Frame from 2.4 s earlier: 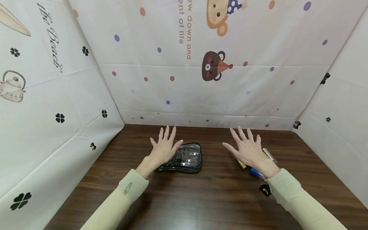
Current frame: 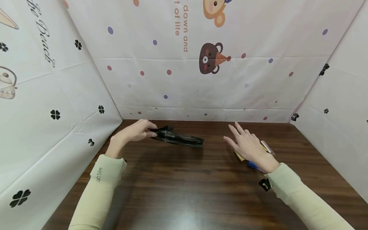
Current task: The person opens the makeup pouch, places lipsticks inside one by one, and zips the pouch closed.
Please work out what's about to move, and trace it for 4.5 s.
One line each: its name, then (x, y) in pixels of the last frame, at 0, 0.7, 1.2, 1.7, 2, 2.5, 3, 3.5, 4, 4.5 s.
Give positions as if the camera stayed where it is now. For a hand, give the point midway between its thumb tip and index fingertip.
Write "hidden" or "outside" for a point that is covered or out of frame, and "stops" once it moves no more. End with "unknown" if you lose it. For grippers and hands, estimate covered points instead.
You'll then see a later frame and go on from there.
clear makeup pouch with black trim: (177, 138) (169, 144) (172, 144) stops
left hand: (158, 135) (175, 123) (180, 122) (180, 119) (180, 122) (179, 125) (181, 125) (182, 133) stops
right hand: (230, 132) (208, 130) (182, 131) (179, 131) (179, 131) (182, 132) (183, 132) (186, 133) (188, 138) (189, 140)

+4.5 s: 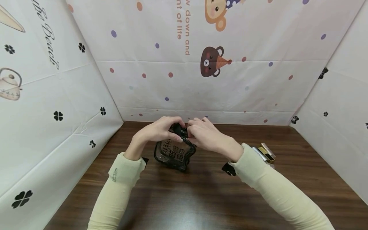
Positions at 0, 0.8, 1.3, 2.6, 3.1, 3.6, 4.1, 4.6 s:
clear makeup pouch with black trim: (174, 148) (173, 147) (173, 148) (174, 147) (173, 148) (187, 142) (193, 154) (192, 154)
left hand: (185, 136) (181, 134) (180, 132) (181, 131) (185, 129) (174, 132) (167, 147) (166, 149)
right hand: (191, 141) (192, 134) (200, 132) (199, 141) (197, 136) (191, 131) (184, 142) (187, 142)

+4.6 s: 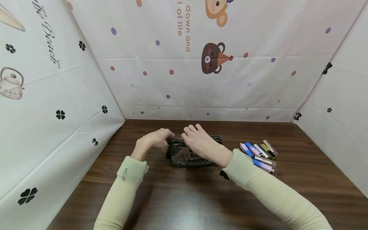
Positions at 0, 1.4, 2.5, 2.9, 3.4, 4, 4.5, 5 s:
clear makeup pouch with black trim: (193, 152) (189, 150) (188, 149) stops
left hand: (167, 147) (161, 143) (159, 143) (158, 143) (163, 142) (168, 143) (166, 143) (165, 144)
right hand: (188, 140) (197, 137) (207, 137) (206, 137) (200, 139) (201, 139) (203, 136) (205, 134)

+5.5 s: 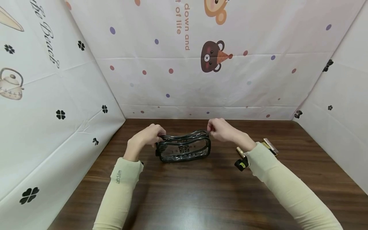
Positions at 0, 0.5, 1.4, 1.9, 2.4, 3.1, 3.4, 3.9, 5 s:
gold lipstick: (241, 153) (241, 153) (241, 153) (241, 153) (241, 153) (240, 151) (236, 149) (228, 139) (198, 127)
right hand: (212, 132) (213, 136) (215, 142) (216, 145) (230, 146) (244, 153) (243, 151) (235, 141) (204, 130)

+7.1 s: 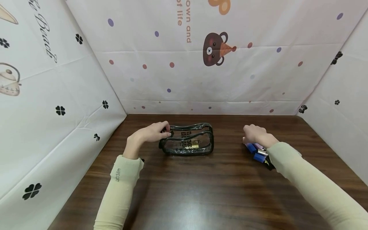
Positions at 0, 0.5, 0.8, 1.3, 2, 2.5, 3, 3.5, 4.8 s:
pink and blue lipstick: (250, 146) (249, 146) (247, 144) (241, 141) (232, 128) (226, 124) (220, 122) (209, 122) (194, 129)
right hand: (247, 139) (250, 142) (251, 143) (248, 143) (238, 131) (233, 127) (227, 125) (216, 126) (199, 130)

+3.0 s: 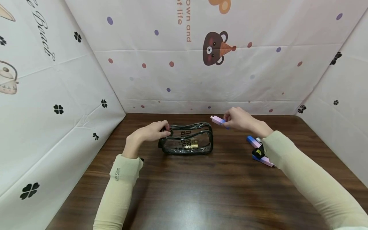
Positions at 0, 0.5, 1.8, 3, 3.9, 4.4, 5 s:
pink and blue lipstick: (220, 121) (209, 122) (194, 128) (198, 148) stops
pink and blue lipstick: (254, 142) (254, 142) (254, 142) (254, 142) (254, 142) (251, 142) (242, 133)
right hand: (226, 125) (215, 125) (198, 129) (235, 131) (257, 142) (256, 142) (247, 134)

